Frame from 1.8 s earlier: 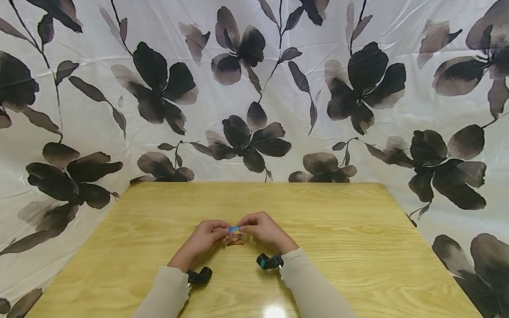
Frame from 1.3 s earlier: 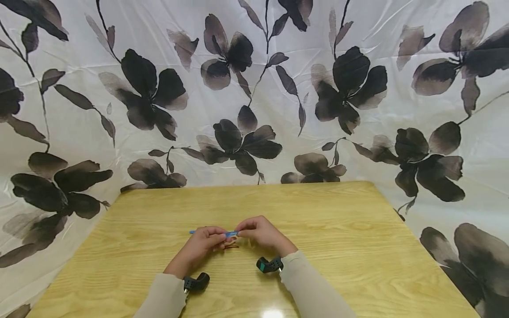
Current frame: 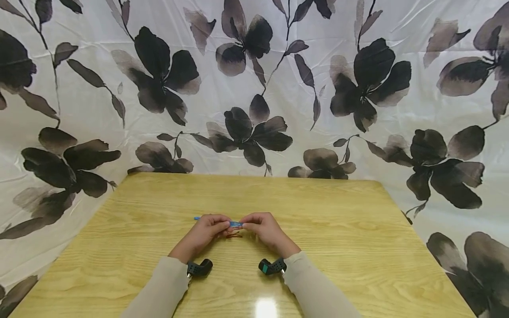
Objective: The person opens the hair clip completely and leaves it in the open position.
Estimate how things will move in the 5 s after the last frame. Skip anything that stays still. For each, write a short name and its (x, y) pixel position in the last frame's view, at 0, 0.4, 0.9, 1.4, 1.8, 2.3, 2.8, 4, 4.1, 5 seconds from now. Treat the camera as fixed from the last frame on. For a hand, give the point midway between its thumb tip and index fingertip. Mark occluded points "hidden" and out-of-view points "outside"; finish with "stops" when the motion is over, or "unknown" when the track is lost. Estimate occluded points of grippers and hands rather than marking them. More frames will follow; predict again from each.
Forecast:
left hand: (225, 222) (227, 221) (226, 224) (225, 223) (224, 222) (223, 221) (222, 218) (221, 221) (221, 221) (208, 216)
right hand: (234, 222) (236, 223) (235, 224) (234, 223) (234, 222) (232, 220) (231, 215) (230, 219) (230, 219) (221, 216)

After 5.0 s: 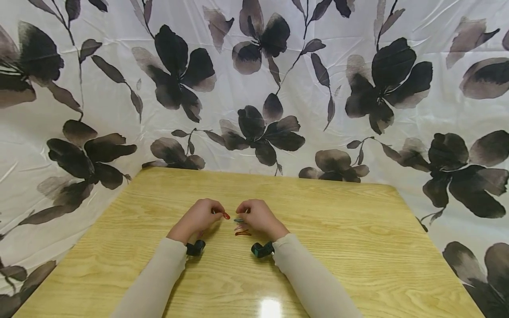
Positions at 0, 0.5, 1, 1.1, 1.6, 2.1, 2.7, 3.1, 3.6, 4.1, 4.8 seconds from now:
pink-purple snap hair clip: hidden (202, 230) (202, 230) (202, 230) (202, 231) (202, 232) (202, 232) (204, 227) (208, 219) (216, 213) (229, 208)
left hand: (218, 213) (203, 215) (193, 224) (192, 226) (191, 236) (190, 238) (190, 235) (192, 230) (197, 221) (205, 214) (219, 209)
right hand: (231, 213) (216, 216) (205, 219) (203, 220) (197, 224) (197, 226) (199, 227) (201, 223) (207, 217) (215, 210) (227, 207)

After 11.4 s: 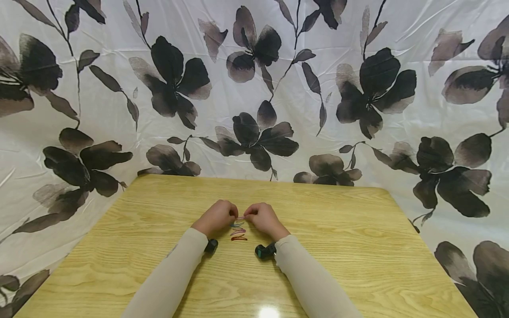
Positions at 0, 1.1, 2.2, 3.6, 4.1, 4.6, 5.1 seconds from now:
left hand: (230, 217) (227, 214) (214, 212) (210, 216) (211, 217) (211, 215) (214, 212)
right hand: (237, 215) (236, 214) (224, 215) (218, 222) (220, 221) (222, 218) (222, 214)

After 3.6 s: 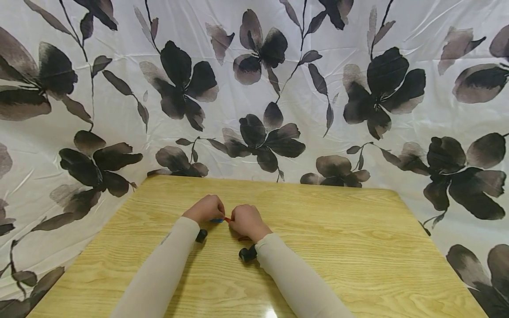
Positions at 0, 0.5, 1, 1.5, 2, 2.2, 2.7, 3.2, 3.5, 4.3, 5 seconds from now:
red snap hair clip: (227, 220) (228, 218) (230, 216) (232, 213) (237, 211) (238, 210) (243, 210) (247, 210) (251, 212) (254, 217) (254, 217)
left hand: (218, 216) (218, 217) (218, 216) (221, 213) (226, 211) (228, 209) (232, 209) (237, 210) (240, 211) (243, 216) (244, 216)
right hand: (225, 222) (227, 221) (229, 219) (229, 214) (234, 213) (236, 211) (240, 209) (245, 209) (248, 210) (252, 215) (252, 216)

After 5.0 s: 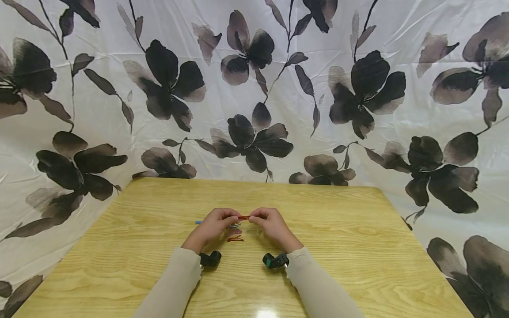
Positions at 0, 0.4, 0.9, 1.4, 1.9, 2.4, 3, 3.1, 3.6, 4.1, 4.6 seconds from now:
red snap hair clip: (243, 217) (243, 219) (244, 219) (244, 220) (245, 222) (247, 223) (248, 226) stops

